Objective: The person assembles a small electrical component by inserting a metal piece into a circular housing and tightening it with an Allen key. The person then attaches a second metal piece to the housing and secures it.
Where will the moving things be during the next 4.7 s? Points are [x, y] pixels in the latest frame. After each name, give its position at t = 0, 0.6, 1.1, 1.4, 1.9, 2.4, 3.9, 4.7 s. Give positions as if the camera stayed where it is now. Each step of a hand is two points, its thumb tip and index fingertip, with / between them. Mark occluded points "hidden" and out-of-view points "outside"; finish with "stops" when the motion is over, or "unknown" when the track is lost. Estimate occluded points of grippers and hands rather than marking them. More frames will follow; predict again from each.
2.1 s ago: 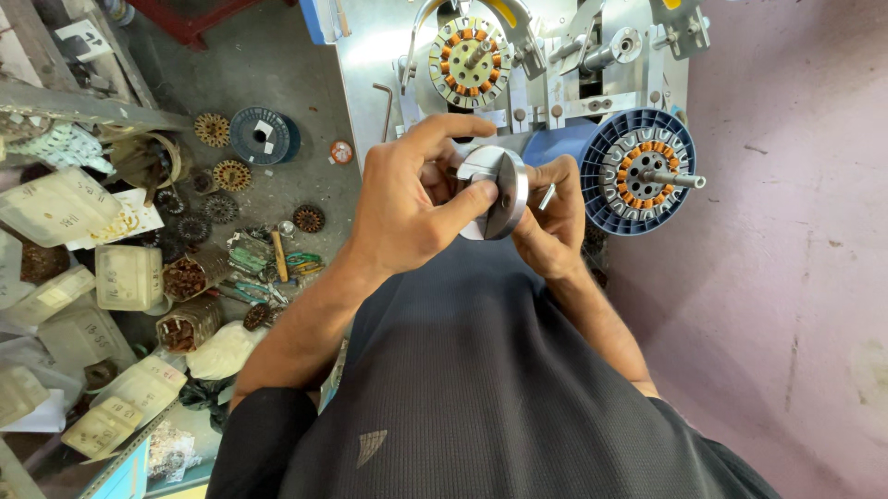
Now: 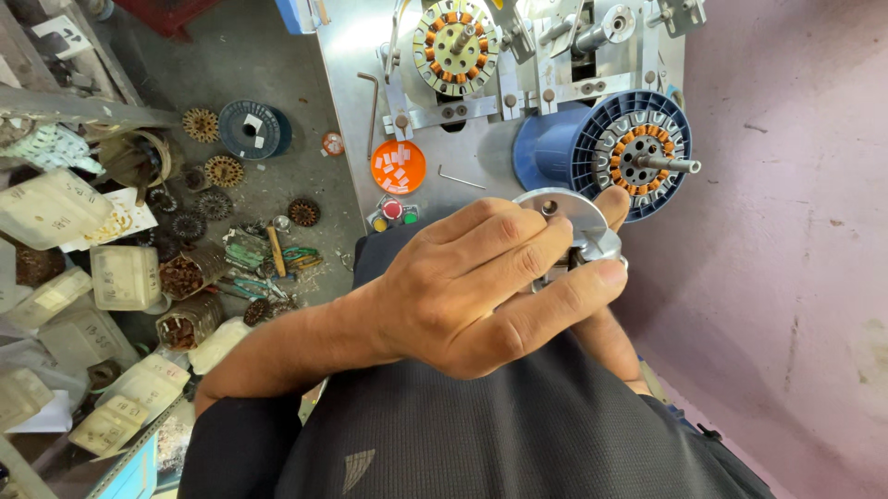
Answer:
round slotted metal housing: [569, 236] [556, 246] [534, 221] [522, 203] [478, 175] [462, 166] [440, 183] [462, 136]
steel Allen key: hidden [622, 269] [593, 250] [581, 242] [522, 172] [579, 199] hidden [499, 145]
small metal insert block: hidden [557, 274] [528, 232] [507, 196] hidden hidden hidden hidden
left hand: [575, 291]/[604, 256] [553, 272]/[568, 220] [545, 255]/[539, 207] [540, 229]/[517, 178] [460, 166]/[490, 147] [433, 165]/[464, 134] [416, 155]/[453, 155] [455, 129]/[448, 122]
right hand: [551, 215]/[553, 207] [556, 258]/[565, 213] [526, 253]/[557, 208] [515, 230]/[556, 201] [503, 198]/[518, 167] [595, 202]/[601, 186] [488, 213]/[459, 194] [508, 156]/[499, 137]

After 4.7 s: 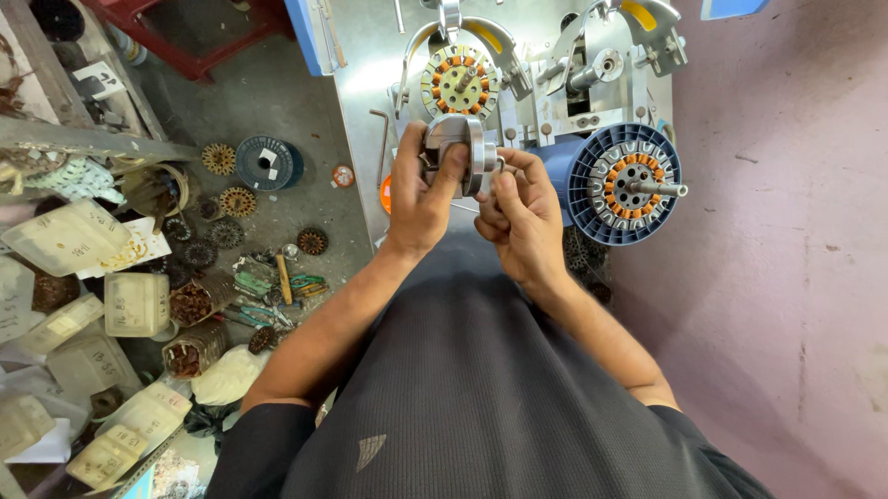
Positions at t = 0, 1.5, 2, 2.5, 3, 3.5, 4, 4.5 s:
round slotted metal housing: [465, 155] [486, 180] [474, 195] [506, 195] [514, 195] [508, 194] [476, 200] [466, 189]
steel Allen key: [499, 165] [565, 184] [549, 221] [567, 184] [591, 194] [600, 196] [586, 222] [520, 211]
left hand: [458, 148]/[452, 143] [468, 181]/[483, 164] [455, 199]/[472, 157] [500, 196]/[488, 189] [507, 203]/[488, 190] [493, 204]/[491, 183] [437, 197]/[481, 156] [439, 184]/[474, 157]
right hand: [507, 175]/[500, 158] [497, 198]/[527, 164] [489, 213]/[519, 199] [541, 200]/[548, 167] [546, 203]/[552, 173] [534, 213]/[550, 173] [531, 226]/[529, 201] [497, 221]/[496, 193]

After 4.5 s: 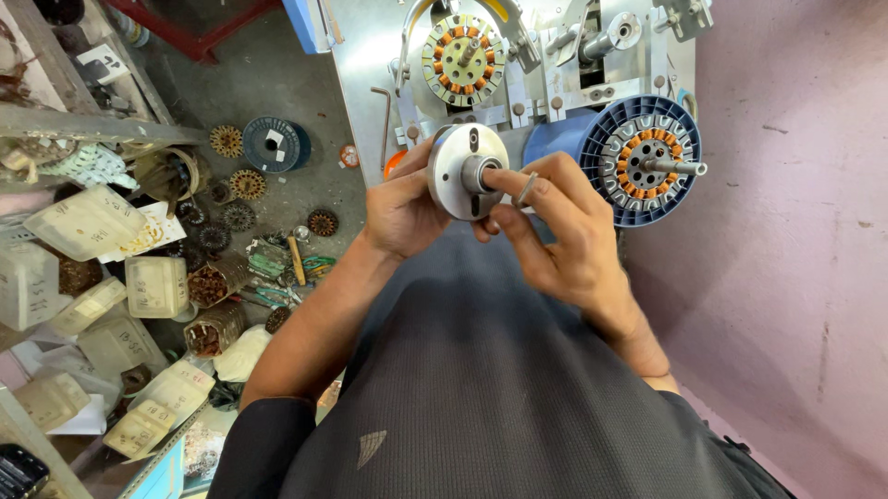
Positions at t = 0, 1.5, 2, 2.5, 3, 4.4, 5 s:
round slotted metal housing: [468, 172] [463, 181] [460, 181] [454, 190] [467, 211] [493, 177] [491, 186]
steel Allen key: [523, 194] [507, 204] [512, 197] [504, 210] [487, 225] [626, 188] [576, 197]
left hand: [438, 167]/[475, 136] [422, 162]/[459, 156] [425, 180]/[448, 161] [411, 180]/[445, 166] [449, 156]/[480, 181] [466, 167]/[498, 137] [462, 179]/[498, 141]
right hand: [499, 206]/[497, 176] [511, 217]/[515, 198] [517, 218]/[517, 195] [500, 236]/[499, 216] [509, 219]/[505, 209] [631, 188]/[617, 185] [602, 198]/[627, 190]

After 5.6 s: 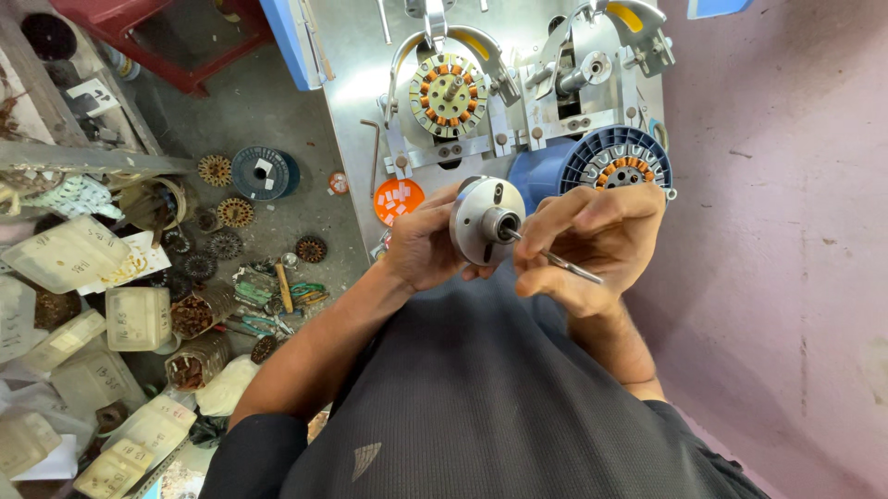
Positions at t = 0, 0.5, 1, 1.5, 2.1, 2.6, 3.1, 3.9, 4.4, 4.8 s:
round slotted metal housing: [487, 220] [484, 217] [491, 217] [489, 215] [490, 220] [516, 209] [536, 197] [573, 183] [560, 201] [527, 196]
steel Allen key: [555, 259] [557, 224] [573, 219] [579, 241] [586, 244] [630, 217] [694, 179] [657, 155] [652, 203] [622, 226]
small metal insert block: hidden hidden hidden hidden hidden hidden hidden [548, 185] [537, 201] [499, 191]
left hand: [455, 201]/[501, 195] [453, 197]/[500, 190] [458, 199]/[503, 191] [457, 194]/[502, 195] [461, 197]/[503, 210] [490, 184]/[531, 195] [504, 167]/[553, 184] [567, 191]/[555, 170] [559, 233]/[544, 185] [514, 208]/[532, 171]
right hand: [534, 272]/[563, 237] [564, 235]/[576, 210] [577, 218]/[564, 214] [553, 250]/[583, 218] [544, 253]/[573, 222] [608, 216]/[600, 206] [685, 177]/[699, 162] [619, 189]/[596, 147] [594, 220]/[588, 171] [543, 212]/[565, 164]

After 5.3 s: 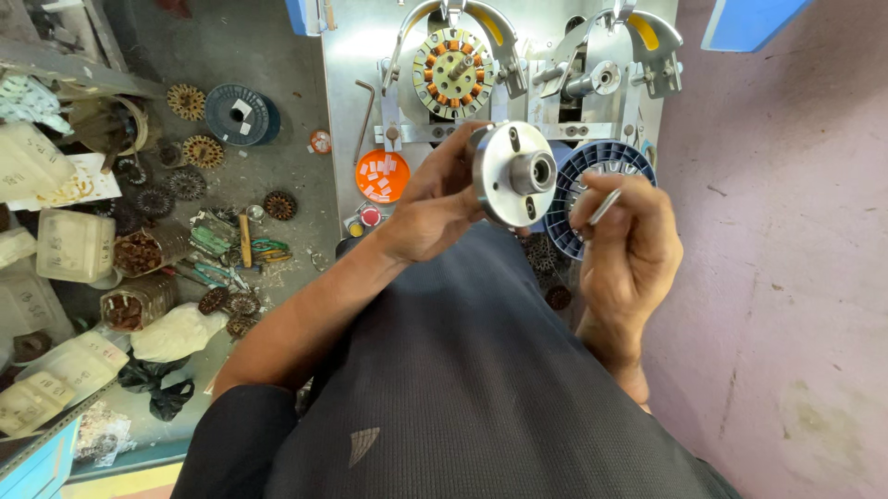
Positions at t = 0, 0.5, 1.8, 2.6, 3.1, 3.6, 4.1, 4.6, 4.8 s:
round slotted metal housing: [513, 173] [473, 147] [445, 162] [456, 170] [477, 168] [507, 191] [554, 189] [570, 198] [567, 202]
steel Allen key: [601, 211] [519, 190] [483, 218] [464, 207] [521, 213] [548, 239] [627, 231] [650, 242] [647, 249]
left hand: [483, 191]/[505, 133] [436, 153]/[453, 85] [387, 113]/[432, 118] [424, 106]/[463, 125] [444, 110]/[484, 144] [482, 130]/[506, 152] [529, 144]/[537, 155] [550, 179]/[529, 140] [543, 180]/[533, 144]
right hand: [605, 201]/[592, 178] [530, 211]/[522, 176] [487, 232]/[473, 192] [501, 218]/[479, 194] [484, 221]/[531, 145] [503, 202]/[547, 197] [590, 199]/[593, 186] [613, 210]/[593, 196] [608, 217]/[592, 203]

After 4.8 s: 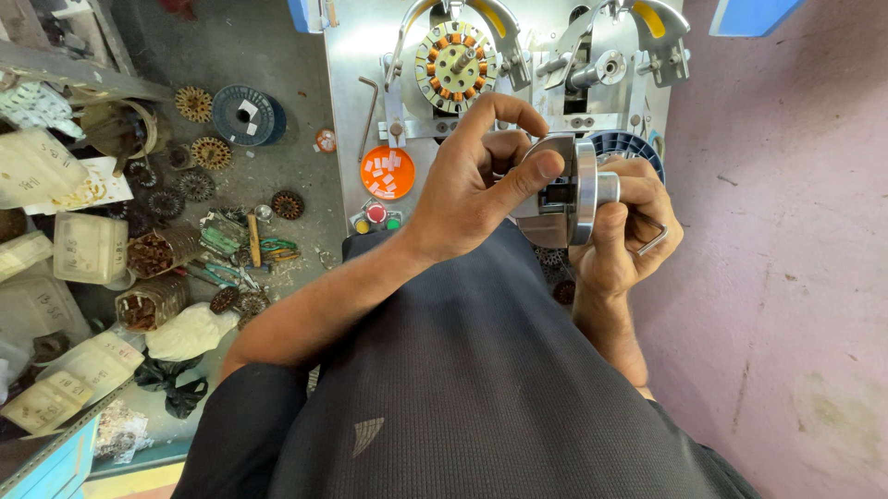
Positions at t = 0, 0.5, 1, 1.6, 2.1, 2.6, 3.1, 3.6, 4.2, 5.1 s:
round slotted metal housing: [572, 191] [562, 194] [558, 206] [543, 208] [531, 198] [529, 196] [538, 173] [524, 183] [526, 183] [517, 165]
steel Allen key: [652, 238] [645, 243] [644, 253] [624, 252] [594, 189] [589, 185] [584, 180] [579, 176] hidden hidden
small metal insert block: [526, 202] [516, 186] [509, 202] [482, 208] [471, 210] [462, 212] [453, 214] [471, 227] [473, 213] [483, 228]
left hand: [549, 167]/[538, 134] [537, 194]/[537, 136] [528, 221]/[536, 135] [480, 186]/[506, 180] [440, 184]/[454, 182] [445, 178]/[442, 162] [478, 189]/[462, 167] [500, 194]/[487, 173] [515, 198]/[491, 187] [533, 224]/[492, 191]
right hand: [613, 206]/[596, 193] [601, 209]/[592, 190] [596, 223]/[587, 203] [575, 213]/[579, 202] [566, 184]/[554, 191] [560, 183]/[547, 184] [572, 164]/[546, 152] [558, 179]/[541, 165] [556, 179]/[523, 172] [528, 173]/[503, 165]

